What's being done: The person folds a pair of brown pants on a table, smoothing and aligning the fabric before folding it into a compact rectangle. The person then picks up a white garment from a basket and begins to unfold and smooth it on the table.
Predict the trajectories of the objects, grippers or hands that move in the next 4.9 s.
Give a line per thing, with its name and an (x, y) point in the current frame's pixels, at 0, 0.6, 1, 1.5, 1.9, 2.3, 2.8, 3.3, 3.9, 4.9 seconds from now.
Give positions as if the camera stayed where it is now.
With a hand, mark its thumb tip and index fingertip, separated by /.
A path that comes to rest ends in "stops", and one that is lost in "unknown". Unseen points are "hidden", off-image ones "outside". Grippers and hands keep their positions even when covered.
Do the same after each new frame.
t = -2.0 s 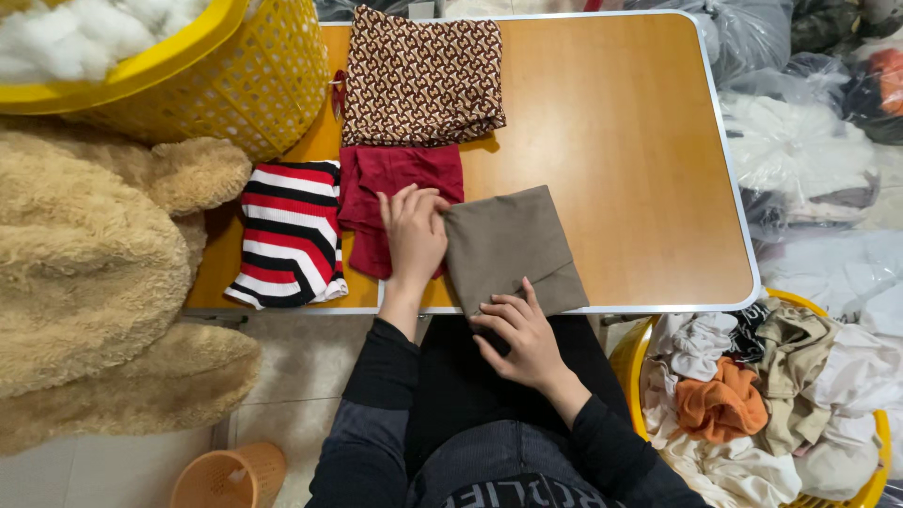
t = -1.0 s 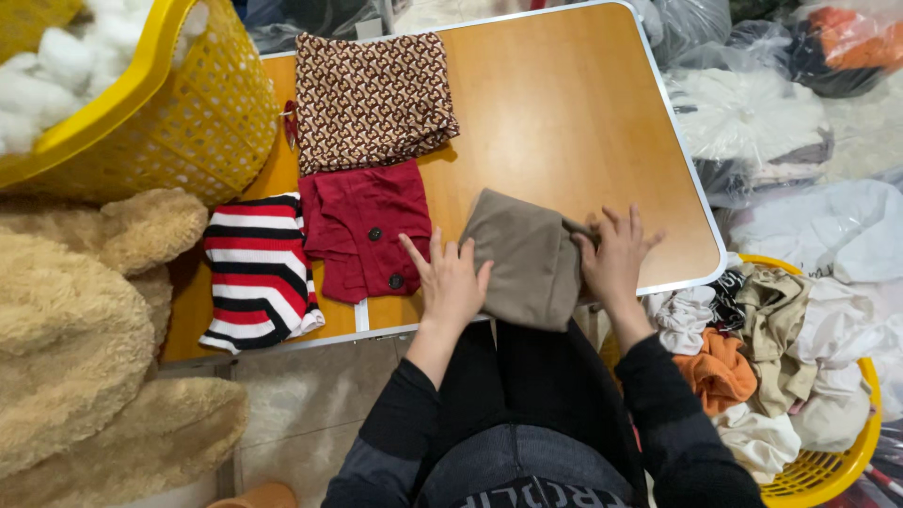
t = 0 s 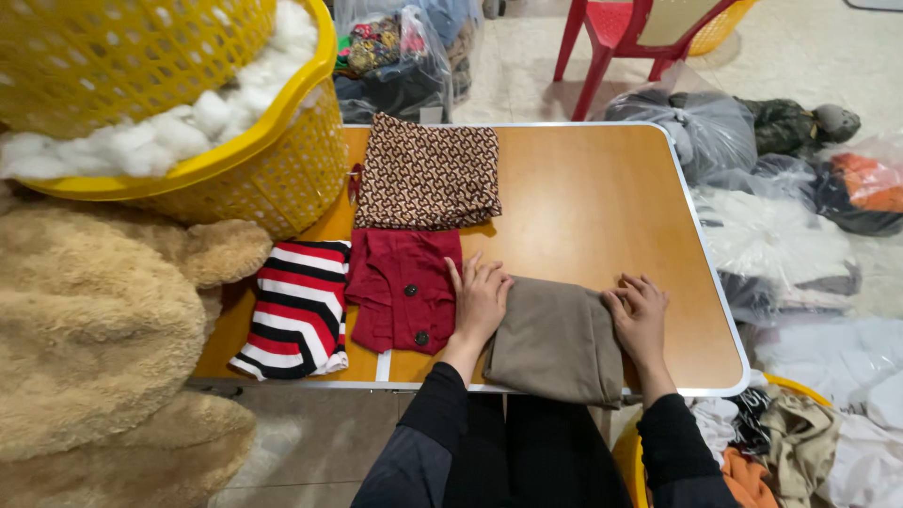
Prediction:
folded brown pants: (555, 340) (554, 340) (555, 334) (558, 333) (559, 331) (566, 331) (566, 323) (566, 330) stops
left hand: (509, 281)/(505, 280) (512, 281)/(505, 282) (508, 276)/(503, 275) (504, 270)/(500, 269) (512, 276)/(507, 276) (511, 285)/(514, 277) (513, 358)/(497, 349) (494, 359)/(481, 359) (493, 352)/(481, 348) (508, 360)/(515, 349)
right hand: (606, 295)/(611, 292) (602, 299)/(608, 296) (611, 293)/(616, 290) (619, 288)/(624, 287) (614, 292)/(621, 290) (642, 316)/(647, 314) (612, 381)/(631, 385) (636, 390)/(646, 395) (587, 405)/(611, 376) (592, 405)/(593, 378)

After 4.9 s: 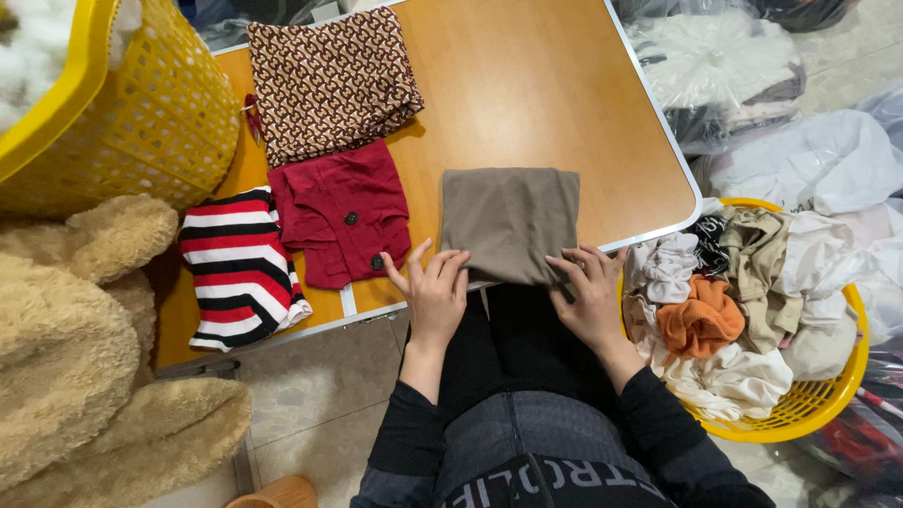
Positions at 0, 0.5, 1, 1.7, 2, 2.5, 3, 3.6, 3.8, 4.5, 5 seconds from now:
folded brown pants: (509, 226) (506, 229) (509, 223) (511, 235) (501, 245) (383, 229) (314, 229) (326, 219) (326, 219) (324, 200) (324, 200)
left hand: (464, 269)/(467, 256) (449, 288)/(457, 261) (510, 247)/(488, 204) (471, 233)/(442, 227) (460, 245)/(446, 234) (323, 233)/(299, 227) (277, 221)/(236, 205) (325, 217)/(287, 193) (328, 218)/(292, 196) (439, 243)/(437, 226) (568, 322)/(582, 292)
right hand: (557, 289)/(551, 263) (561, 297)/(543, 269) (517, 239)/(528, 201) (530, 237)/(560, 202) (526, 242)/(564, 213) (408, 223)/(429, 199) (329, 230)/(330, 182) (343, 235)/(345, 189) (355, 229)/(351, 189) (486, 271)/(500, 229) (677, 297)/(735, 287)

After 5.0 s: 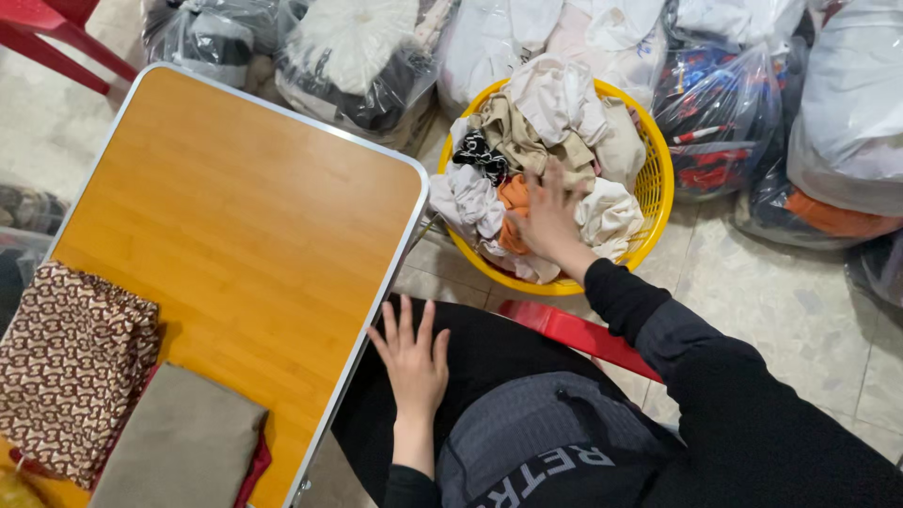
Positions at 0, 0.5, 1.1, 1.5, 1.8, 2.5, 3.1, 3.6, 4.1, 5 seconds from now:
long cream-white garment: (610, 219) (606, 211) (630, 163) (646, 77) (534, 105) (472, 233) (499, 182) (470, 147) (196, 281) (313, 240)
left hand: (446, 332)/(429, 303) (484, 303)/(467, 270) (476, 303)/(457, 272) (472, 301)/(444, 269) (457, 293)/(390, 272) (396, 298)/(394, 289) (382, 294)/(376, 280) (373, 298)/(361, 282) (198, 456)/(140, 463) (314, 316)/(277, 299)
right hand: (509, 212)/(535, 165) (622, 200)/(637, 194) (696, 136)/(714, 130) (779, 17)/outside (552, 102)/(546, 74) (517, 240)/(505, 177) (609, 77)/(611, 66) (476, 4)/outside (133, 149)/(69, 141) (507, 195)/(491, 162)

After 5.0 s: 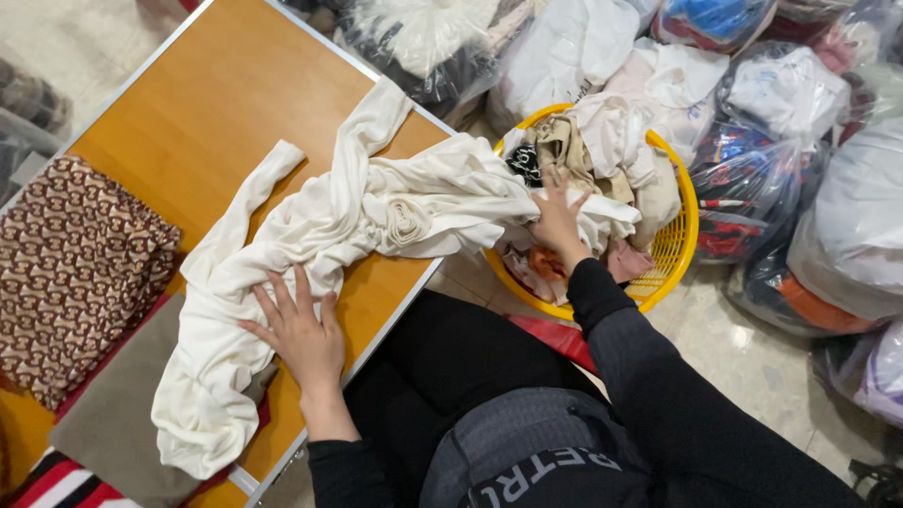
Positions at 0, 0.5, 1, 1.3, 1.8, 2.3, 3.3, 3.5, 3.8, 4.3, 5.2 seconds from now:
long cream-white garment: (346, 219) (367, 218) (327, 202) (316, 203) (319, 213) (304, 238) (309, 246) (313, 241) (337, 247) (343, 232) (349, 217)
left hand: (332, 293)/(300, 267) (332, 291)/(313, 266) (317, 293)/(301, 288) (322, 297)/(306, 288) (390, 342)/(373, 338) (302, 390)/(292, 386) (417, 384)/(410, 369) (375, 374)/(359, 362) (300, 347)/(251, 344) (284, 356)/(259, 364) (413, 346)/(375, 339)
right hand: (534, 225)/(527, 191) (611, 96)/(621, 84) (361, 67)/(353, 23) (381, 219)/(373, 160) (400, 251)/(382, 215) (364, 298)/(359, 225) (344, 309)/(357, 295) (390, 292)/(386, 272) (499, 376)/(506, 366) (422, 369)/(408, 345) (436, 277)/(416, 243)

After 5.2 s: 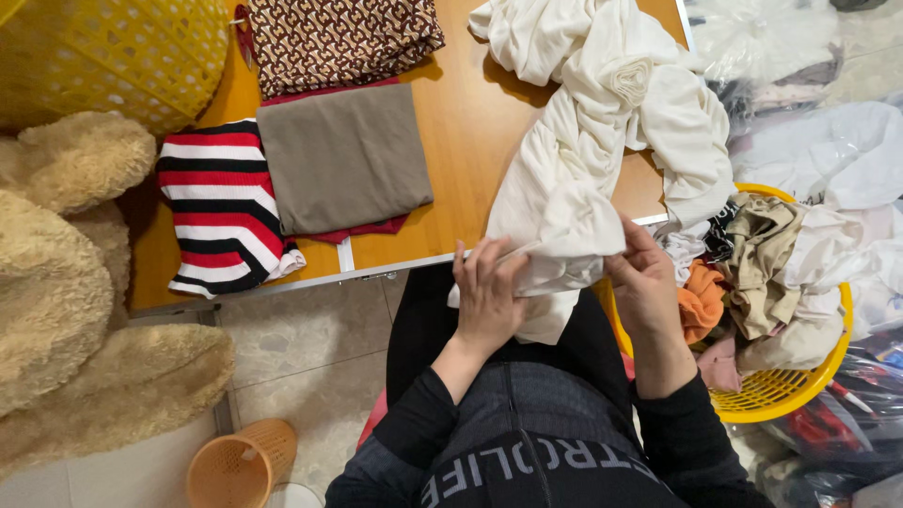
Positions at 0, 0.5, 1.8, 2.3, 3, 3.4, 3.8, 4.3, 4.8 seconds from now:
long cream-white garment: (586, 148) (608, 156) (581, 146) (581, 142) (581, 138) (587, 134) (597, 126) (530, 139) (528, 141)
left hand: (533, 289)/(522, 258) (481, 268)/(475, 251) (400, 228)/(392, 214) (374, 228)/(373, 221) (452, 249)/(436, 217) (445, 252)/(429, 215) (509, 250)/(485, 218) (272, 174)/(217, 152) (440, 192)/(418, 160)
right hand: (607, 252)/(612, 213) (730, 229)/(754, 198) (592, 199)/(606, 194) (641, 194)/(646, 202) (637, 200)/(637, 207) (640, 203)/(638, 206) (505, 234)/(497, 222) (561, 184)/(557, 146) (534, 230)/(527, 220)

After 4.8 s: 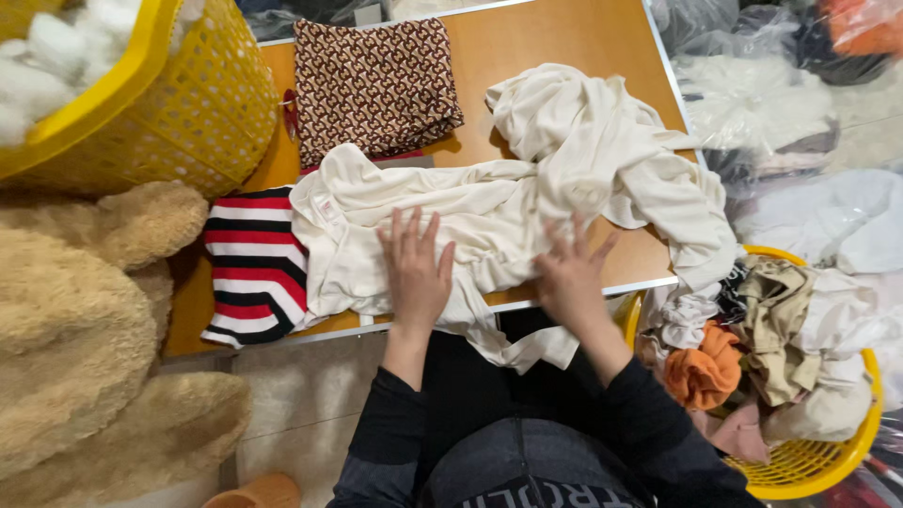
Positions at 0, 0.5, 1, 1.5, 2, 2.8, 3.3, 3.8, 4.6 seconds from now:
long cream-white garment: (536, 198) (518, 214) (519, 229) (529, 231) (531, 137) (498, 213) (520, 236) (522, 245) (530, 248)
left hand: (455, 244)/(435, 214) (485, 252)/(468, 223) (480, 246)/(464, 218) (507, 289)/(494, 246) (371, 231)/(358, 225) (386, 263)/(372, 244) (383, 260)/(365, 246) (415, 328)/(392, 318) (469, 344)/(472, 343)
right hand: (544, 279)/(537, 270) (535, 159)/(569, 131) (707, 257)/(715, 261) (661, 218)/(719, 200) (744, 77)/(788, 54) (562, 228)/(552, 217) (693, 256)/(696, 232) (627, 267)/(629, 241) (512, 378)/(506, 344)

